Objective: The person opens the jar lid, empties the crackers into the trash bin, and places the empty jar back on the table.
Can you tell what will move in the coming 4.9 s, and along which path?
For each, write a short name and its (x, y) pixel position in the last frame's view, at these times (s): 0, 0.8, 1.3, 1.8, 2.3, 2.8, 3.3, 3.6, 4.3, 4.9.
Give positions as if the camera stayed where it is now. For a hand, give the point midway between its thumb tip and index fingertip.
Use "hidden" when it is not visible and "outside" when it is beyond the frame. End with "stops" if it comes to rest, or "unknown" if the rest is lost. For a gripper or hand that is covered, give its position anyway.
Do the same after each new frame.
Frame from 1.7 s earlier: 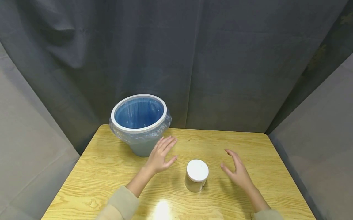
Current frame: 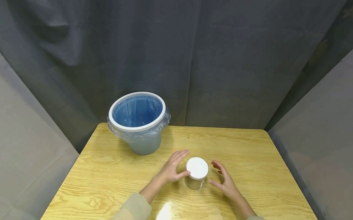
left hand: (195, 161) (198, 165) (200, 166) (201, 168) stops
right hand: (215, 168) (209, 171) (206, 172) stops

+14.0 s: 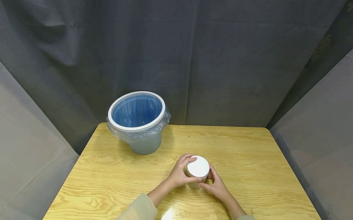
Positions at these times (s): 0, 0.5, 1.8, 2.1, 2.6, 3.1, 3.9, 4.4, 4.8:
white round jar lid: (198, 166) (198, 166) (191, 161) (188, 160) (184, 159) (180, 160) (172, 159) (166, 161) (163, 163)
left hand: (203, 167) (203, 166) (196, 161) (194, 161) (190, 160) (187, 160) (179, 160) (174, 162) (170, 163)

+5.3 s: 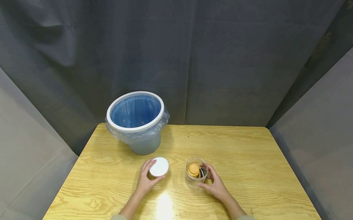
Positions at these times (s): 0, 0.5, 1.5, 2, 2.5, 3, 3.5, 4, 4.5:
white round jar lid: (159, 167) (153, 169) (149, 170) (149, 172) (148, 173) (148, 175) (148, 177) stops
left hand: (166, 167) (161, 168) (157, 170) (156, 171) (156, 173) (156, 175) (156, 176) stops

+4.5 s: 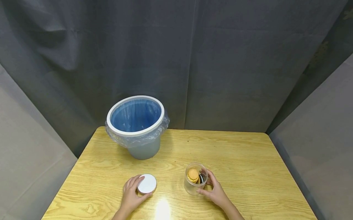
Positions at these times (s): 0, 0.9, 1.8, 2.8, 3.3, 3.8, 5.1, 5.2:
left hand: (154, 183) (153, 183) (152, 181) (139, 168) (129, 159) (120, 149) (114, 125) (114, 124)

